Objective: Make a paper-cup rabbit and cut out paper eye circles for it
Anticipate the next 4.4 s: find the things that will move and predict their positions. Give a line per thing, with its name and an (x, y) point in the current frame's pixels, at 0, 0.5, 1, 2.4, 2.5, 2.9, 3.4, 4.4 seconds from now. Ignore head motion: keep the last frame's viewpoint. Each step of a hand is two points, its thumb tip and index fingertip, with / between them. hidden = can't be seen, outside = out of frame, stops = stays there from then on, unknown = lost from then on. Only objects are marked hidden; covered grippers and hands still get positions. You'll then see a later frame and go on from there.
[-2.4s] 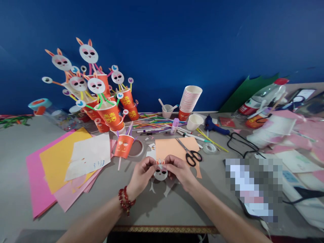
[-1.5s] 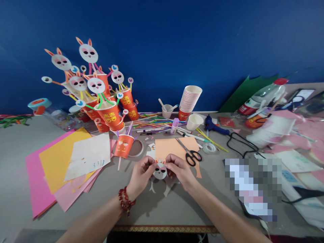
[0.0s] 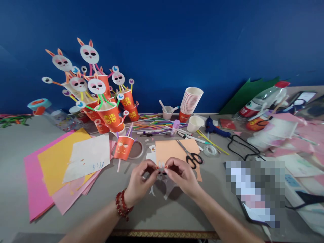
left hand: (157, 170)/(157, 171) (155, 185)/(160, 185) (155, 183)/(160, 182) (159, 171)/(155, 174) stops
right hand: (165, 169)/(167, 172) (176, 181)/(169, 182) (172, 185)/(163, 184) (169, 170)/(171, 176) (168, 170)/(171, 177) (168, 170)/(169, 175) stops

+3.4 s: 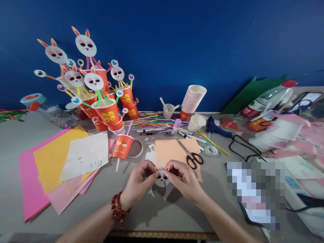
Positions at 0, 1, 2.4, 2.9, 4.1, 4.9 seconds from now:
white paper rabbit face with orange ears: (162, 179) (162, 178) (160, 174) (160, 171) (161, 165) (164, 160)
left hand: (161, 172)/(155, 174) (161, 172)/(156, 174) (157, 167)/(154, 171) (157, 167)/(154, 172) (156, 166)/(153, 170) (150, 159)/(148, 165)
right hand: (166, 173)/(169, 176) (165, 172)/(168, 175) (163, 169)/(170, 174) (164, 166)/(168, 172) (166, 163)/(170, 168) (168, 161)/(172, 166)

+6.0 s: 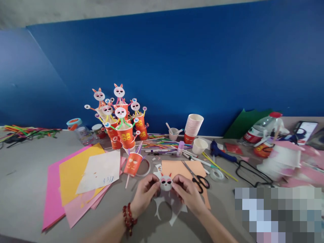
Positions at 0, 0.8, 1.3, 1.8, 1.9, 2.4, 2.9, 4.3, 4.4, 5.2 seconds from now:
white paper rabbit face with orange ears: (166, 183) (166, 182) (167, 190) (167, 188) (167, 188) (167, 190) (165, 185) (174, 170) stops
red paper cup with purple straws: (133, 164) (133, 164) (133, 164) (133, 164) (133, 164) (133, 164) (133, 164) (140, 172) (150, 181) (155, 194)
left hand: (161, 182)/(158, 187) (163, 183)/(159, 188) (158, 186)/(162, 184) (159, 194)/(166, 192) (160, 195)/(166, 193) (159, 194)/(166, 192) (160, 183)/(160, 185) (140, 168)/(134, 157) (149, 178)/(146, 164) (156, 190)/(150, 170)
right hand: (171, 182)/(175, 189) (171, 182)/(174, 187) (176, 187)/(172, 190) (175, 185)/(173, 189) (175, 186)/(173, 189) (175, 187)/(172, 190) (168, 188)/(172, 191) (179, 172)/(182, 178) (179, 173)/(181, 178) (184, 171)/(185, 169)

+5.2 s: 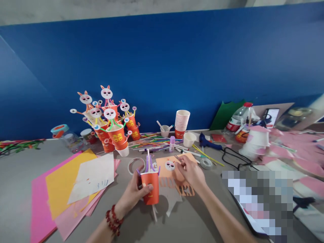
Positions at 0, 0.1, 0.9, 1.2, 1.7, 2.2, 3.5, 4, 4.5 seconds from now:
red paper cup with purple straws: (150, 188) (150, 186) (137, 175) (149, 187) (154, 175) stops
thin white tape roll: (136, 166) (136, 166) (136, 166) (136, 166) (137, 167) (145, 164) (159, 168) stops
left hand: (151, 184)/(145, 167) (150, 183)/(142, 165) (136, 170)/(127, 157) (149, 183)/(140, 163) (136, 175)/(138, 172) (144, 177)/(144, 177) (160, 182)/(164, 182) (159, 181)/(162, 180) (157, 182)/(160, 183)
right hand: (177, 164)/(178, 162) (178, 163)/(178, 161) (192, 163)/(192, 162) (168, 176)/(165, 172) (164, 179)/(164, 176) (167, 179)/(165, 163) (171, 175)/(174, 179) (169, 179)/(171, 181) (169, 183)/(170, 185)

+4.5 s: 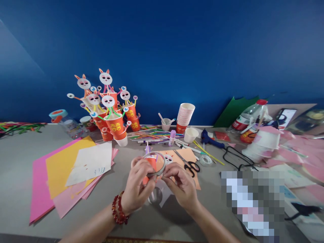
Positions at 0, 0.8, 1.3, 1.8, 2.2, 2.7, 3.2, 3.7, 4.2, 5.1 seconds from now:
red paper cup with purple straws: (150, 164) (150, 164) (150, 164) (148, 177) (151, 198) (150, 201) (151, 200) (153, 196) (156, 196) (151, 195)
thin white tape roll: (154, 163) (124, 144) (119, 154) stops
left hand: (152, 176)/(156, 177) (126, 150)/(125, 149) (142, 151)/(141, 144) (150, 148)/(149, 152) (155, 160)/(157, 162) (152, 158)/(154, 165) (152, 158)/(156, 165) (156, 161)/(157, 161) (155, 164)/(157, 163) (155, 165)/(153, 166)
right hand: (165, 177)/(166, 179) (179, 169)/(178, 169) (179, 158)/(178, 159) (181, 156)/(180, 157) (172, 166)/(174, 167) (159, 159)/(162, 162) (157, 158)/(161, 161) (158, 159)/(161, 161) (162, 164)/(163, 162) (160, 165)/(161, 162)

